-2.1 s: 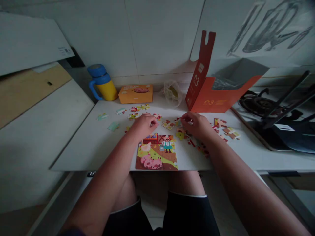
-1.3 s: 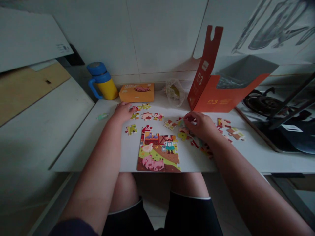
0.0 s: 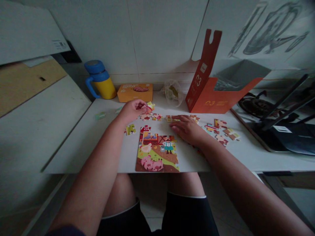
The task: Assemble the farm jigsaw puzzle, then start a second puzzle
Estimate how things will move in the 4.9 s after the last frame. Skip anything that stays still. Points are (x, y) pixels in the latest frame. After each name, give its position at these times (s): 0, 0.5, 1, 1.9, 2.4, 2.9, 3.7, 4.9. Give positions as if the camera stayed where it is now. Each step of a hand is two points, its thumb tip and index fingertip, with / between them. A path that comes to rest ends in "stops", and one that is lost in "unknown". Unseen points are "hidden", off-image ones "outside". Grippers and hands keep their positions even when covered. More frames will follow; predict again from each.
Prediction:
red barn window puzzle piece: (147, 108) (164, 130) stops
left hand: (149, 110)/(146, 108) (167, 128)/(168, 128) (166, 130)/(167, 130) (168, 134)/(168, 130) (168, 137)/(169, 130) (167, 135)/(168, 130) (152, 128)/(153, 129) (150, 119)/(150, 120)
right hand: (174, 127)/(170, 126) (179, 121)/(177, 124) (179, 122)/(177, 125) (178, 123)/(178, 126) (178, 123)/(178, 125) (175, 131)/(175, 130) (179, 132)/(177, 132) (176, 128)/(176, 129)

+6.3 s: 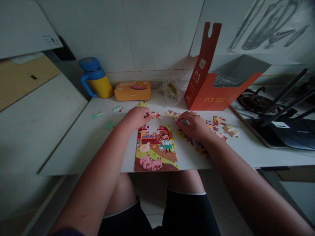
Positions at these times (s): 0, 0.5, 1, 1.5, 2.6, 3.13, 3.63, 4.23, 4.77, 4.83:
striped barn roof puzzle piece: (211, 125) (211, 125) (211, 125) (211, 125) (211, 125) (212, 125) hidden hidden (151, 125) (151, 126)
left hand: (150, 117)/(149, 119) (146, 100)/(142, 109) (87, 98)/(103, 99) (82, 104)/(93, 101) (73, 108)/(89, 101) (74, 105)/(91, 101) (79, 101)/(92, 102) (81, 99)/(93, 101) (86, 97)/(95, 101) (87, 97)/(95, 100)
right hand: (178, 123)/(179, 124) (178, 122)/(179, 124) (179, 123)/(179, 124) (179, 121)/(180, 123) outside/(296, 127) (213, 129)/(211, 124) unknown

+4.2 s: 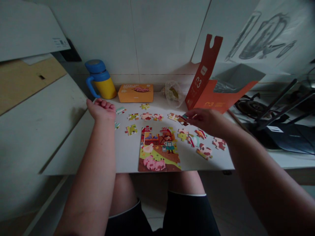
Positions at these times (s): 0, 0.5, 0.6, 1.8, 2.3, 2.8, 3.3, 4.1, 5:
left hand: (87, 100)/(99, 102) (92, 98)/(101, 101) (93, 98)/(101, 101) (94, 97)/(103, 102) (94, 97)/(102, 102) (95, 97)/(103, 102) (94, 99)/(102, 103) (111, 95)/(112, 100) (108, 94)/(110, 99)

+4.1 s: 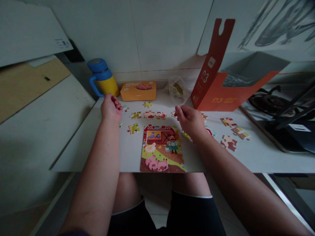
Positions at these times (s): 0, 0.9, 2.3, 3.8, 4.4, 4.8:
left hand: (113, 94)/(113, 99) (109, 92)/(111, 98) (130, 98)/(132, 102) unknown
right hand: (175, 107)/(175, 117) (175, 107)/(175, 117) (193, 128)/(195, 127) (228, 145)/(226, 145) (200, 119)/(206, 123) (204, 120)/(208, 119)

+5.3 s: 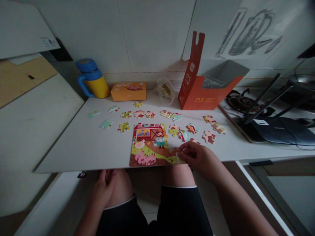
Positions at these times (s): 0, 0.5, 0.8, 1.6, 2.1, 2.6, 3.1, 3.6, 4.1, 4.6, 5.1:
brown and green path puzzle piece: (175, 157) (175, 157) (176, 157) (171, 155) stops
partly assembled farm puzzle: (151, 146) (150, 146) (150, 145) (144, 143) stops
left hand: (113, 172)/(109, 167) (112, 172)/(108, 167) (112, 171)/(108, 167) (112, 171)/(109, 167) (111, 172)/(108, 167) (113, 169)/(109, 171) (115, 168)/(111, 173) stops
right hand: (178, 155)/(179, 153) (179, 155)/(180, 154) (176, 163)/(173, 157) (169, 161)/(164, 162) (191, 147)/(190, 148) (243, 132)/(237, 133) (223, 130)/(221, 132) (217, 131)/(216, 132) stops

